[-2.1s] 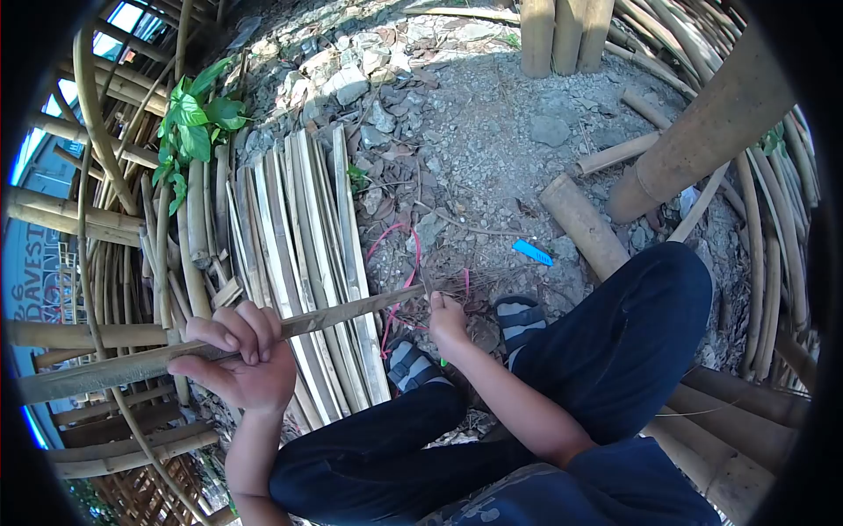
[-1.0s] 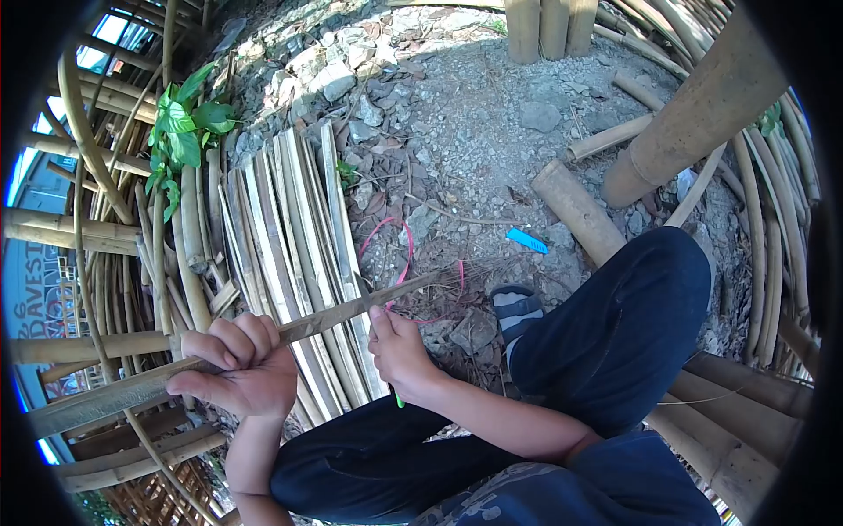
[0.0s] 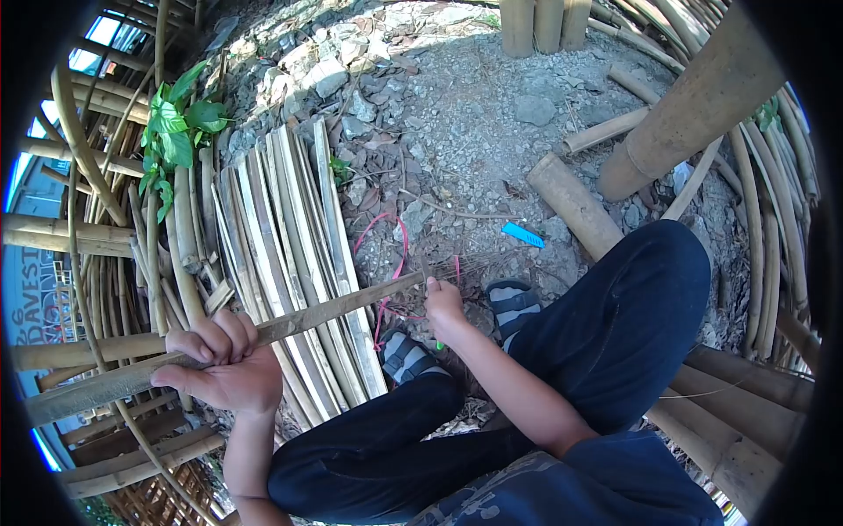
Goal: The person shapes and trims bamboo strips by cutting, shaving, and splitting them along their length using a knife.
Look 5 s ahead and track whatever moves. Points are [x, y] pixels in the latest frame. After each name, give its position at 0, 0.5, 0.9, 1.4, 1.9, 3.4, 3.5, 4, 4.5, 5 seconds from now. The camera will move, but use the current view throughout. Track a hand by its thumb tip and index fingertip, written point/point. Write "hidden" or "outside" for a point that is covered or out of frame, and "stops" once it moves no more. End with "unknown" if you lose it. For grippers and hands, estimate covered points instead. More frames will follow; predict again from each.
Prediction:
green-handled knife: [429, 287] [378, 306] [428, 290] [368, 302] [414, 297] [432, 292] [424, 295] [410, 305] [393, 297] [402, 299]
left hand: [150, 380]/[201, 353] [146, 365]/[198, 347] [145, 367]/[196, 348] [147, 379]/[201, 358] [146, 402]/[210, 377] [145, 380]/[203, 365] [142, 373]/[198, 358] unknown
right hand: [425, 279]/[419, 296] [383, 297]/[381, 312] [431, 276]/[428, 291] [372, 291]/[369, 310] [415, 282]/[410, 300] [436, 286]/[432, 296] [427, 288]/[425, 298] [413, 299]/[406, 315] [395, 286]/[391, 302] [404, 288]/[399, 299]

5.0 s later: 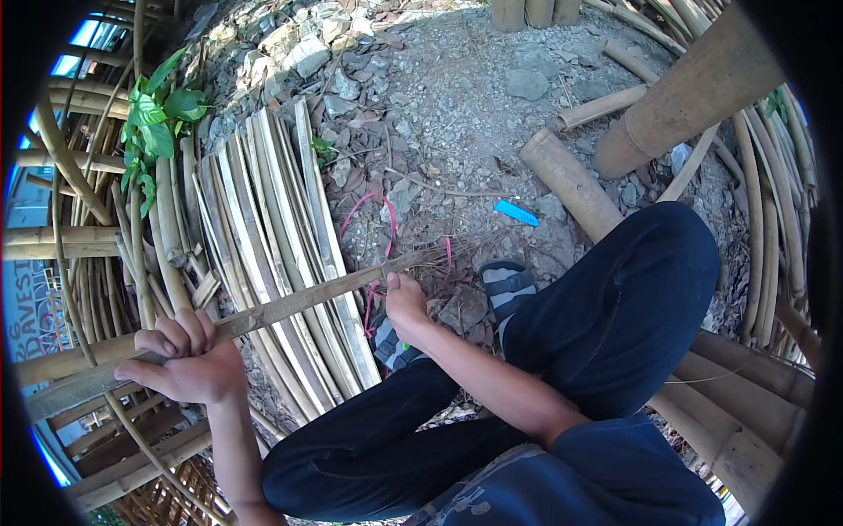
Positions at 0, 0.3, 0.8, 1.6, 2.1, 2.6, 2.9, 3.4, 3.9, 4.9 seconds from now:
long bamboo strip: [236, 325] [234, 327] [235, 324] [234, 322] [233, 322] [231, 323] [230, 324] [232, 334] [238, 342] [242, 347]
green-handled knife: [391, 284] [342, 296] [417, 265] [412, 267] [411, 266] [411, 271] [354, 286] [406, 263] [386, 284] [376, 293]
right hand: [392, 272]/[388, 284] [349, 286]/[348, 307] [421, 258]/[422, 269] [415, 258]/[406, 271] [414, 255]/[408, 264] [412, 263]/[405, 279] [363, 278]/[366, 294] [415, 253]/[406, 262] [388, 276]/[381, 302] [374, 279]/[373, 311]

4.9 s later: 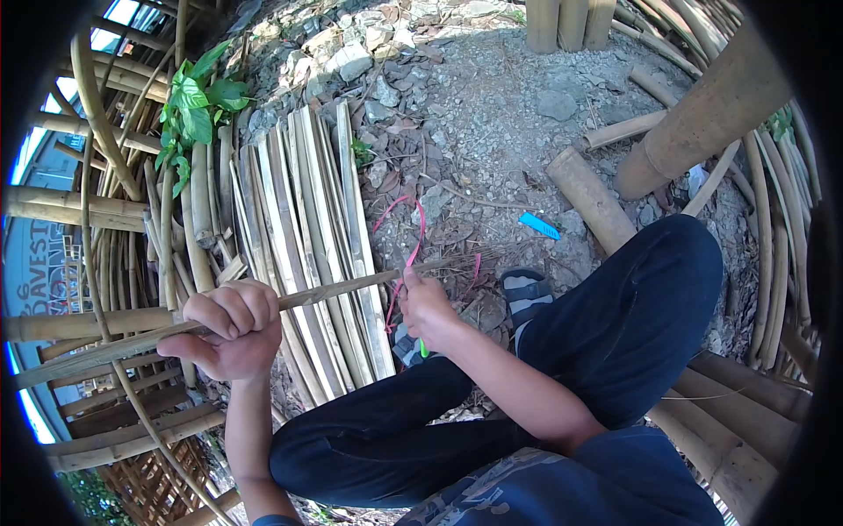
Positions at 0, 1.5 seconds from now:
long bamboo strip: [287, 301] [272, 324]
green-handled knife: [407, 281] [378, 313]
right hand: [406, 268]/[402, 298] [375, 300]/[375, 337]

